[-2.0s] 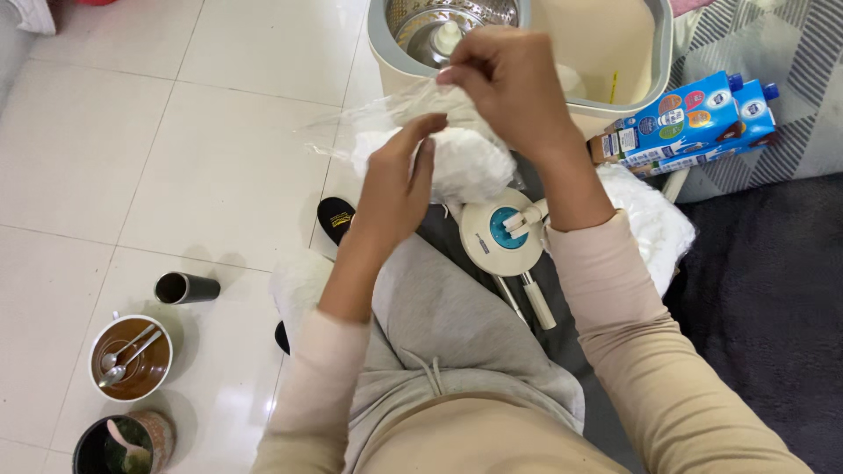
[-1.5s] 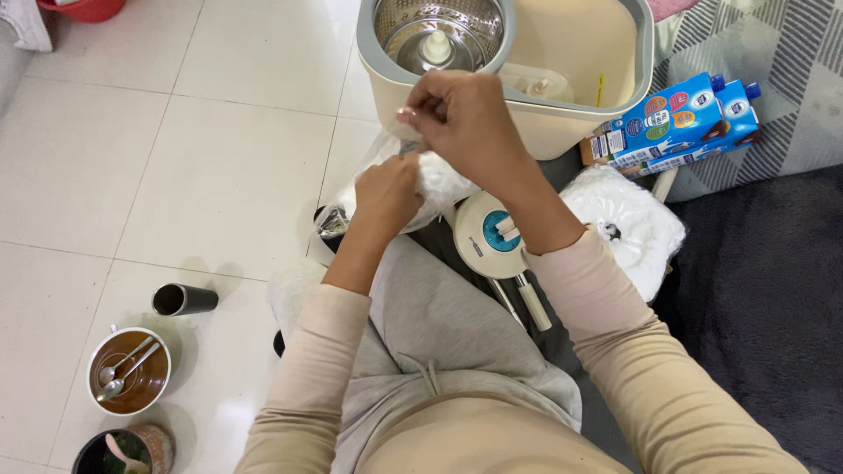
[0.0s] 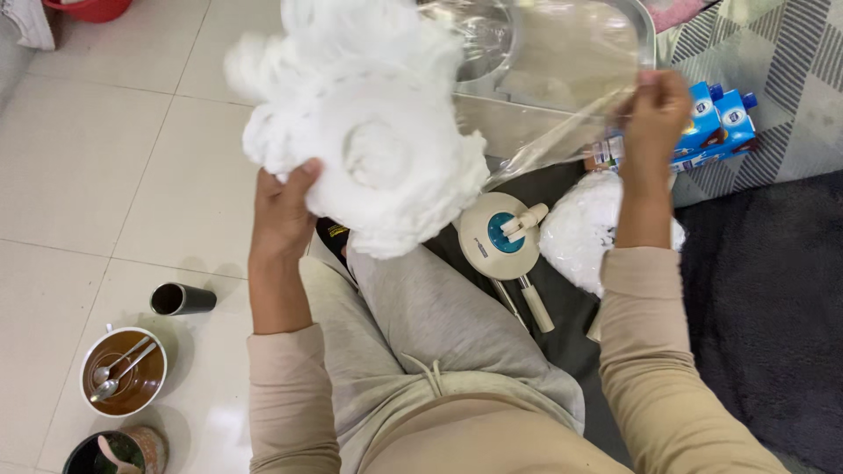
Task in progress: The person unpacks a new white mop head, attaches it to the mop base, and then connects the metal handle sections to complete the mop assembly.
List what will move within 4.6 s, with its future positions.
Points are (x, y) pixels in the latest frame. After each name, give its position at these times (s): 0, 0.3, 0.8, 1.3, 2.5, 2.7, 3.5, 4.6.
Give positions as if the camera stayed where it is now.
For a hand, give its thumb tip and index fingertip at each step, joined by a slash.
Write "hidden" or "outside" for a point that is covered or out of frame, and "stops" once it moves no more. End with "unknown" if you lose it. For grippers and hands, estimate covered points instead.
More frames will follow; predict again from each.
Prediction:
white mop head: (362, 132) (375, 163) (337, 181) (410, 187) (394, 226) (395, 226) (381, 225) (363, 228)
clear plastic bag: (553, 99) (626, 92) (778, 96) (671, 81) stops
round beige mop base: (501, 236) (501, 236) (501, 236) (501, 236) (501, 236) (501, 236) (501, 236) (489, 164)
left hand: (315, 163)/(309, 130) (314, 177)/(305, 147) (281, 192)/(286, 166) (370, 204)/(363, 186) (367, 182)/(397, 176) (356, 179)/(387, 171) (374, 183)/(395, 172) (350, 193)/(368, 174)
right hand: (647, 66)/(637, 82) (767, 100)/(736, 110) outside/(833, 145) (517, 163)/(508, 162) (439, 205)/(440, 172) (441, 222)/(442, 174) (503, 203)/(496, 181) (509, 187)/(493, 170)

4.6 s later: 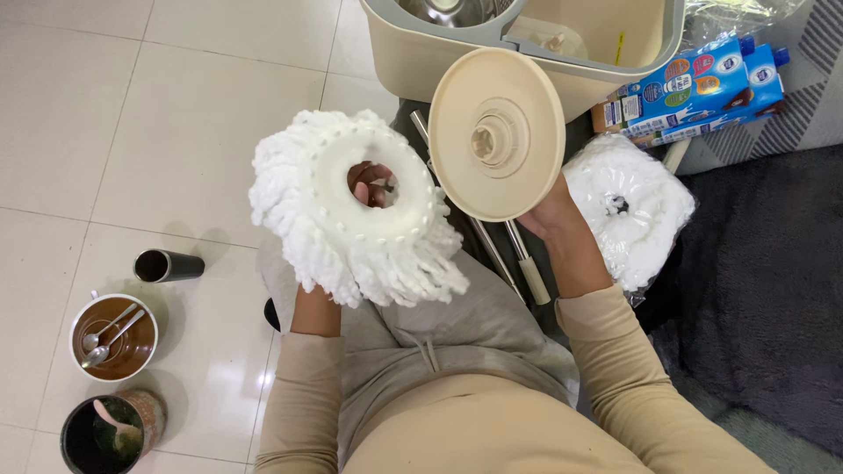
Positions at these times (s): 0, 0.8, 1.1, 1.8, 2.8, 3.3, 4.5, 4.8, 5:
white mop head: (356, 204) (349, 211) (332, 208) (335, 197) (358, 191) (363, 189) (426, 171) (419, 174) (427, 181)
round beige mop base: (497, 134) (452, 166) (399, 195) (397, 191) (409, 193) (414, 185) hidden hidden (443, 186)
left hand: (339, 167)/(359, 143) (360, 169)/(375, 150) (367, 163)/(379, 145) (368, 166)/(378, 145) (401, 179)/(407, 155) (395, 171)/(390, 136) (479, 203)/(445, 136) (470, 215)/(474, 137) (457, 210)/(450, 124)
right hand: (515, 155)/(496, 136) (472, 192)/(463, 157) (443, 203)/(440, 179) (435, 204)/(437, 171) (423, 272)/(430, 159) (426, 257)/(428, 158) (523, 196)/(478, 184) (478, 200)/(465, 194) (473, 198)/(463, 191)

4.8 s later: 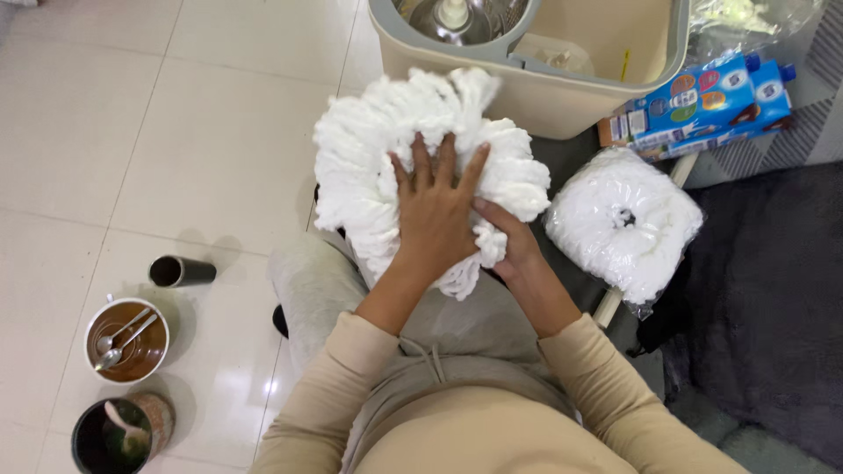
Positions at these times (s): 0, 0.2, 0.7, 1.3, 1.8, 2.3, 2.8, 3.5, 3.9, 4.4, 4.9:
white mop head: (428, 178) (436, 185) (445, 189) (443, 184) (432, 205) (433, 202) (374, 202) (362, 190) (353, 200) (362, 206) (363, 207)
round beige mop base: hidden (452, 189) (437, 193) (437, 191) (429, 214) (435, 211) (409, 156) (415, 184) (417, 186) (436, 177) (502, 147)
left hand: (478, 219)/(483, 141) (465, 213)/(459, 128) (390, 190)/(389, 165) (386, 196)/(384, 166) (398, 188)/(389, 172) (397, 183)/(388, 173) (331, 177)/(386, 160) (331, 198)/(379, 178) (337, 199)/(380, 179) (337, 184)/(372, 161) (326, 196)/(357, 168)
right hand: (486, 204)/(473, 199) (481, 203)/(471, 195) (482, 206)/(477, 192) (502, 198)/(497, 174) (479, 204)/(478, 193) (483, 194)/(482, 182) (412, 229)/(407, 217) (432, 231)/(414, 186) (429, 215)/(431, 161) (461, 169)/(462, 157) (524, 140)/(516, 124)

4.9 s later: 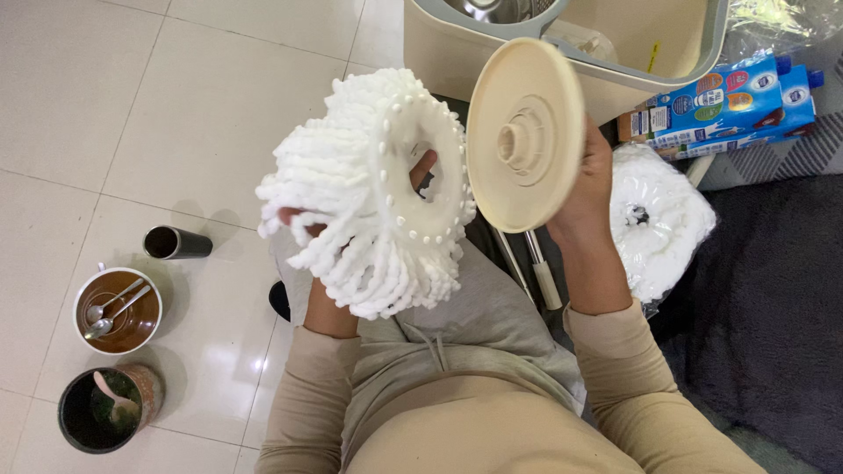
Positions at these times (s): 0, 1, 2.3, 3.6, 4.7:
white mop head: (375, 191) (379, 202) (377, 172) (391, 155) (397, 163)
round beige mop base: (524, 136) (527, 144) (451, 183) (463, 170) (475, 173)
left hand: (338, 178)/(370, 151) (394, 186)/(409, 168) (385, 191)/(378, 172) (415, 218)/(405, 181) (431, 235)/(421, 191)
right hand: (548, 129)/(540, 112) (552, 139)/(543, 122) (464, 206)/(478, 168) (474, 200)/(492, 156) (483, 201)/(496, 165)

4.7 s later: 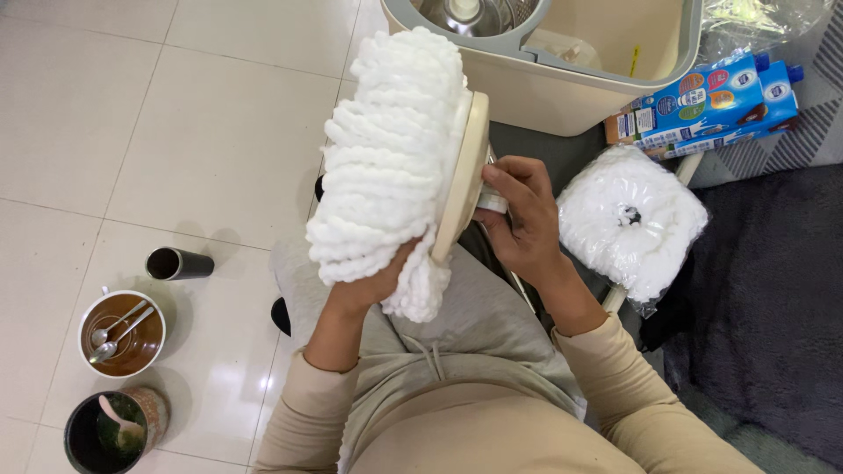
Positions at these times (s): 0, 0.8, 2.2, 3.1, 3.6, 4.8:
white mop head: (389, 171) (420, 176) (353, 182) (342, 167) (336, 177) (353, 187)
round beige mop base: (464, 178) (504, 178) (535, 149) (414, 187) (400, 193) (424, 172)
left hand: (425, 241)/(414, 198) (467, 255)/(468, 211) (383, 204)/(375, 160) (395, 195)/(384, 157) (394, 191)/(385, 157) (394, 210)/(385, 171)
right hand: (473, 205)/(484, 169) (484, 199)/(502, 149) (549, 134)/(529, 100) (450, 213)/(457, 160) (427, 221)/(438, 172) (449, 200)/(463, 158)

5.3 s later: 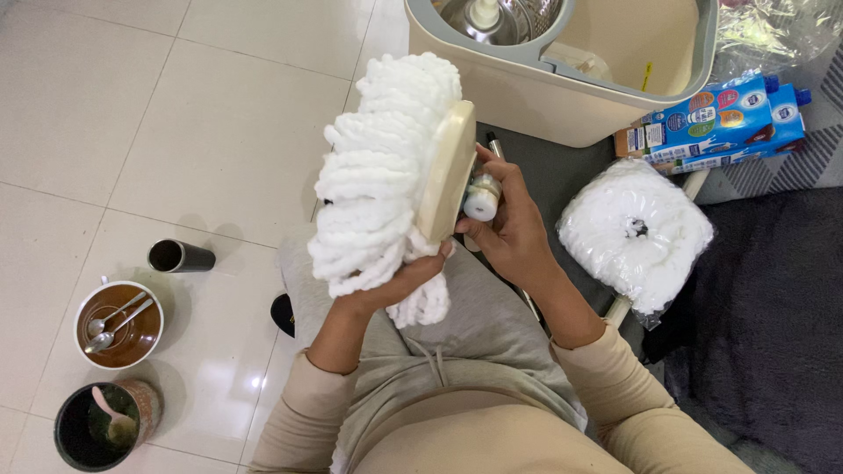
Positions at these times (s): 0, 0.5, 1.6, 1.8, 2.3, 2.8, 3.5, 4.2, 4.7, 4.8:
white mop head: (385, 178) (422, 183) (484, 183) (480, 186) (331, 160) (346, 132) (357, 151) (374, 153) (377, 164) (377, 164)
round beige mop base: (448, 174) (493, 180) (475, 185) (464, 194) (535, 145) (410, 208) (440, 161) (430, 168) (437, 173) (437, 175)
left hand: (437, 244)/(441, 204) (449, 249)/(465, 214) (432, 207)/(430, 177) (420, 203)/(369, 174) (301, 169)/(286, 147) (341, 174)/(325, 145) (351, 182)/(338, 152) (382, 199)/(363, 156) stops
right hand: (455, 222)/(477, 167) (465, 224)/(480, 175) (469, 199)/(473, 163) (474, 197)/(477, 162) (532, 165)/(540, 140) (453, 202)/(437, 174) (468, 170)/(469, 143) (451, 183)/(457, 157) stops

